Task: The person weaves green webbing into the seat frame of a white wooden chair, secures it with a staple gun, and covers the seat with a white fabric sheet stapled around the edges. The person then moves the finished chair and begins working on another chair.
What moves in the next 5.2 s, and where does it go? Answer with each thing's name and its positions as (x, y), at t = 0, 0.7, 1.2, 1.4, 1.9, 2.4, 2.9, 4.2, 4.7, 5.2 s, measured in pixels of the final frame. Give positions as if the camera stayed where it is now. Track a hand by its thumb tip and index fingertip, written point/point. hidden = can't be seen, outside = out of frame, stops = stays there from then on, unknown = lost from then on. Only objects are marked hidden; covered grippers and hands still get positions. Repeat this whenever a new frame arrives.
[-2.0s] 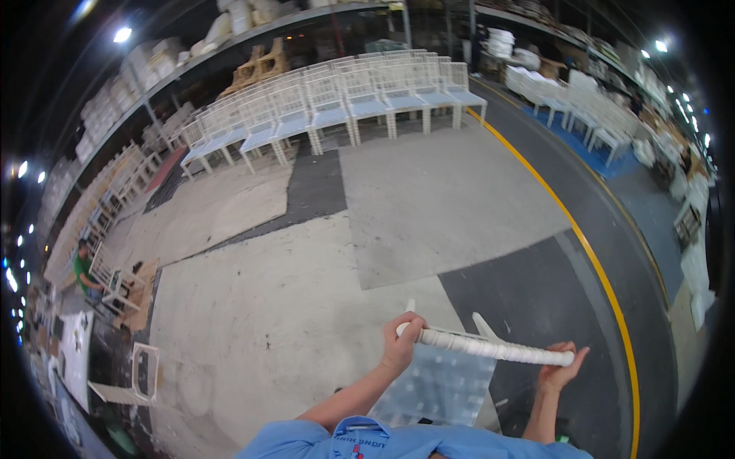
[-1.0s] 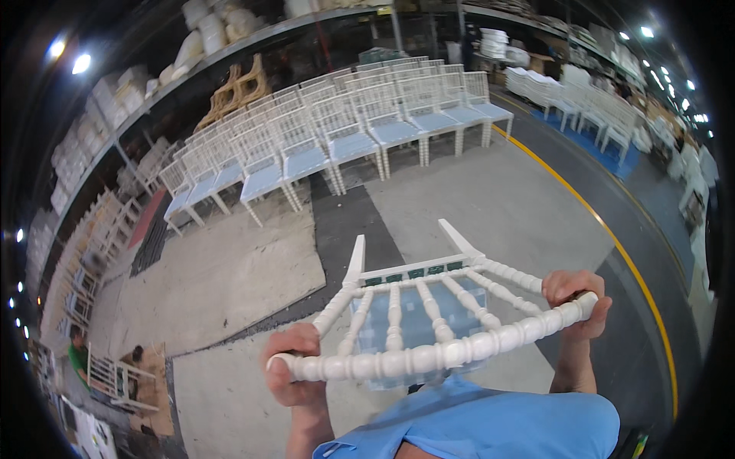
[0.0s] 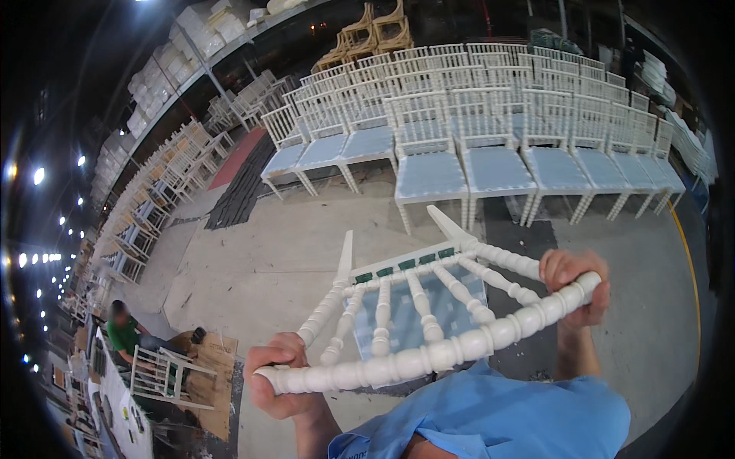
white chair with fabric-covered seat: (413, 308) (323, 200) (348, 175) (347, 176) (363, 158) (361, 166) (373, 183) hidden hidden hidden
left hand: (247, 381)/(283, 357) (228, 172)/(243, 167) (293, 131)/(301, 133) (295, 129)/(299, 131) (360, 203)/(360, 210) (353, 218)/(356, 228) (410, 238)/(416, 247) outside unknown
right hand: (612, 293)/(566, 280) (353, 133)/(350, 138) (370, 125)/(370, 129) (366, 121)/(366, 125) (379, 107)/(378, 113) (381, 110)/(382, 116) (380, 125)/(383, 122) outside outside unknown

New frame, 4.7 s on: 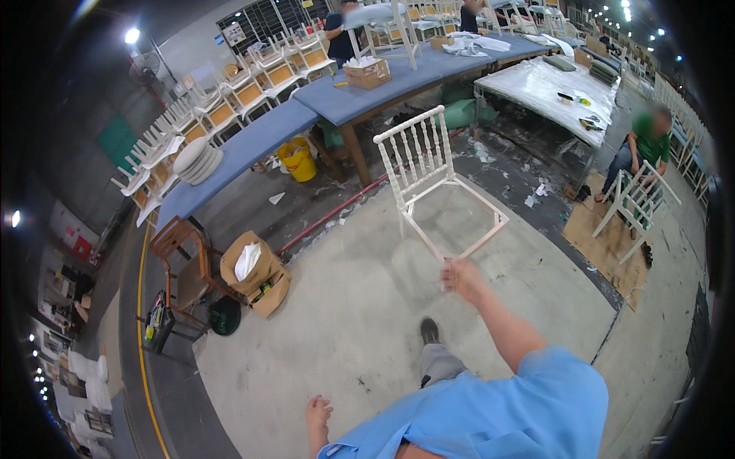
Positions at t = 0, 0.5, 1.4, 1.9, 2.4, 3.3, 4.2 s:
white chair with open seat frame: (440, 200) (427, 200) (286, 242) (172, 325) (177, 368) (198, 388) (244, 381)
left hand: (321, 395)/(321, 395) (326, 335)/(328, 342) (294, 371)/(301, 374) (188, 346)/(176, 349) (163, 375)/(157, 388) (187, 414)/(192, 430) (212, 331)/(215, 341)
right hand: (446, 261)/(441, 263) (395, 119)/(402, 130) (250, 155)/(259, 169) (135, 293)/(143, 299) (143, 380)/(153, 383) (177, 324)/(180, 320) (221, 334)/(224, 336)

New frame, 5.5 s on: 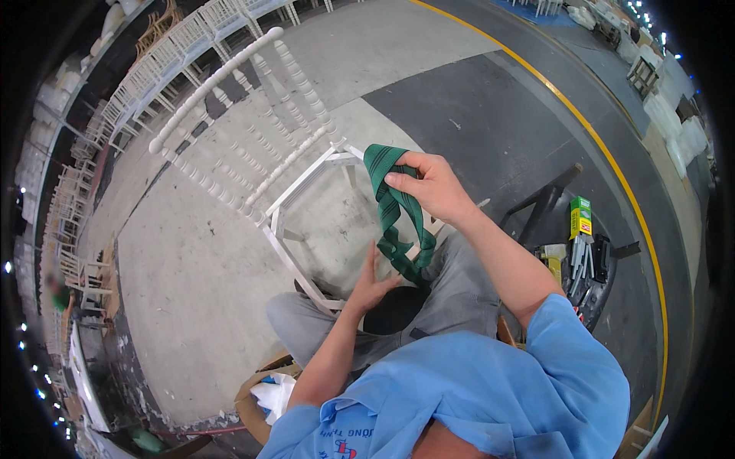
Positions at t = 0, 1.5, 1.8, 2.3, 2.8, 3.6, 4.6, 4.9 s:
white chair with open seat frame: (312, 195) (265, 214) (265, 214) (265, 214) (265, 214) (318, 196) (319, 186) (319, 186)
green webbing strap: (396, 207) (259, 251) (340, 264) (312, 291) (313, 272) (348, 224) (345, 250) (335, 284)
left hand: (399, 276)/(381, 242) (257, 225)/(239, 228) (346, 273)/(357, 271) (287, 244)/(299, 239) (330, 243)/(347, 246) (373, 298)/(375, 289) (364, 248)/(365, 232) (331, 264)/(334, 264)
right hand: (389, 179)/(382, 173) (302, 268)/(300, 249) (366, 265)/(358, 260) (382, 335)/(371, 326) (326, 243)/(314, 235) (354, 192)/(351, 187) (346, 210)/(333, 222) (346, 260)/(332, 252)

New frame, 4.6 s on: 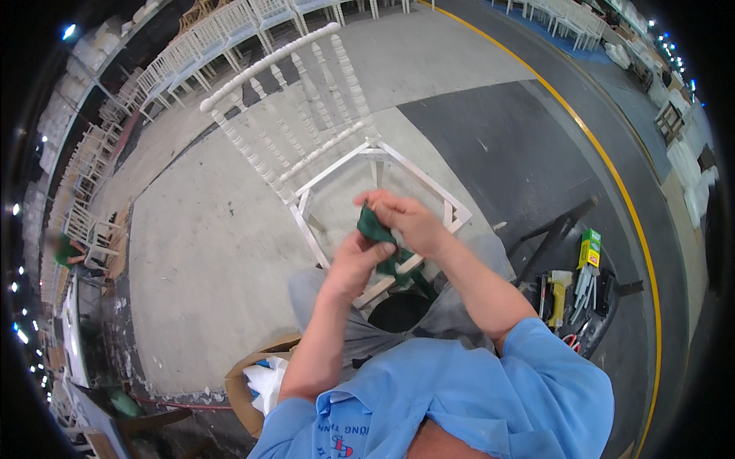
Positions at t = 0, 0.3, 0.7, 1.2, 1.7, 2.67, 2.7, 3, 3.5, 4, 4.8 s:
green webbing strap: (379, 235) (364, 273) (368, 263) (363, 271) (357, 256) (349, 241) (350, 242) (351, 238) (345, 251) (350, 247) (352, 241)
yellow pneumatic staple gun: (558, 295) (558, 295) (558, 295) (558, 295) (558, 295) (558, 295) (558, 295) (558, 295) (558, 295) (562, 288) (324, 184)
left hand: (391, 241)/(393, 228) (353, 255)/(356, 255) (364, 270)/(366, 269) (347, 261)/(352, 261) (344, 240)/(340, 237) (322, 207)/(309, 198) (322, 208)/(309, 199) (323, 202)/(313, 192) (312, 202)/(304, 191) (314, 204)/(305, 193) (320, 204)/(310, 192)
right hand: (381, 203)/(366, 212) (370, 251)/(357, 243) (363, 253)/(359, 254) (363, 255)/(358, 249) (353, 233)/(350, 229) (313, 193)/(317, 193) (313, 194)/(317, 193) (317, 186)/(319, 185) (517, 245)/(518, 240) (557, 295)/(564, 278) (314, 186)/(322, 190)

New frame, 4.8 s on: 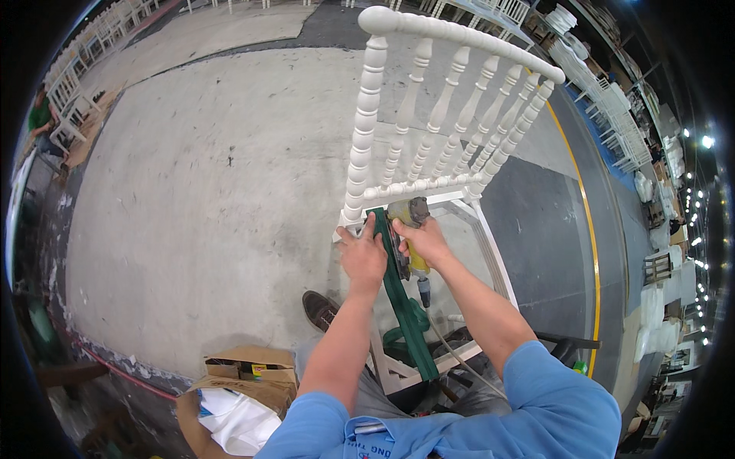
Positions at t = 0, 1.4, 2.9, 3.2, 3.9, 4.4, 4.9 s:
green webbing strap: (402, 304) (405, 315) (404, 299) (414, 306) (402, 292) (403, 286) (391, 262)
yellow pneumatic staple gun: (411, 229) (396, 228) (564, 400) (552, 398) (545, 404) stops
left hand: (378, 237)/(371, 215) (373, 236)/(369, 224) (418, 287)/(421, 292) (421, 340)/(434, 346) (413, 334)/(422, 334) (421, 350)/(425, 353) (425, 346)/(429, 315)
right hand: (393, 221)/(396, 228) (378, 222)/(384, 229) (567, 388)/(559, 389) (553, 394)/(551, 396) (546, 370)/(542, 363) (410, 347)/(408, 354) (402, 342)/(401, 337)

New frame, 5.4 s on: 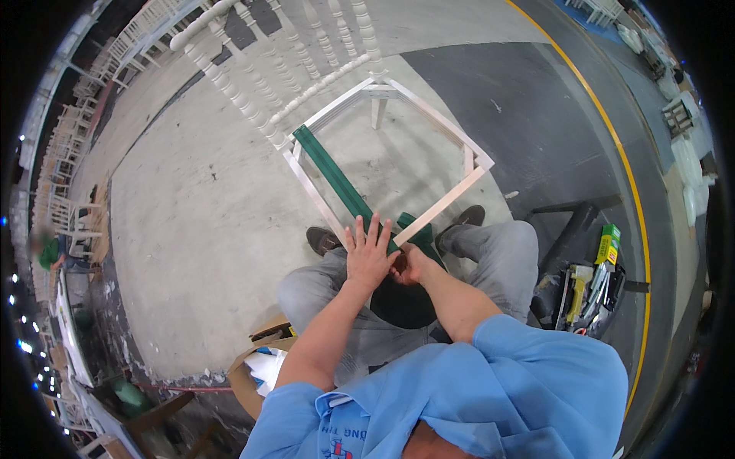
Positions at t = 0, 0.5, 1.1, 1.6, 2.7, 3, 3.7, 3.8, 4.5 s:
green webbing strap: (341, 186) (345, 196) (337, 230) (334, 220) (350, 194) (356, 190) (365, 185) (366, 185) (363, 191)
yellow pneumatic staple gun: (579, 288) (579, 288) (579, 288) (579, 288) (591, 292) (515, 256) (418, 248) (412, 249) (453, 246)
left hand: (398, 252)/(387, 218) (371, 237)/(359, 219) (365, 251)/(368, 256) (372, 237)/(379, 244) (370, 224)/(373, 229) (376, 224)/(380, 228) (381, 223)/(387, 224) (381, 222)/(386, 224) (380, 247)/(367, 241)
right hand: (395, 236)/(389, 257) (387, 228)/(380, 241) (383, 246)/(380, 255) (360, 212)/(355, 221) (577, 297)/(587, 277) (500, 259)/(502, 247) (402, 255)/(412, 251) (400, 257)/(409, 252) (441, 249)/(447, 249)

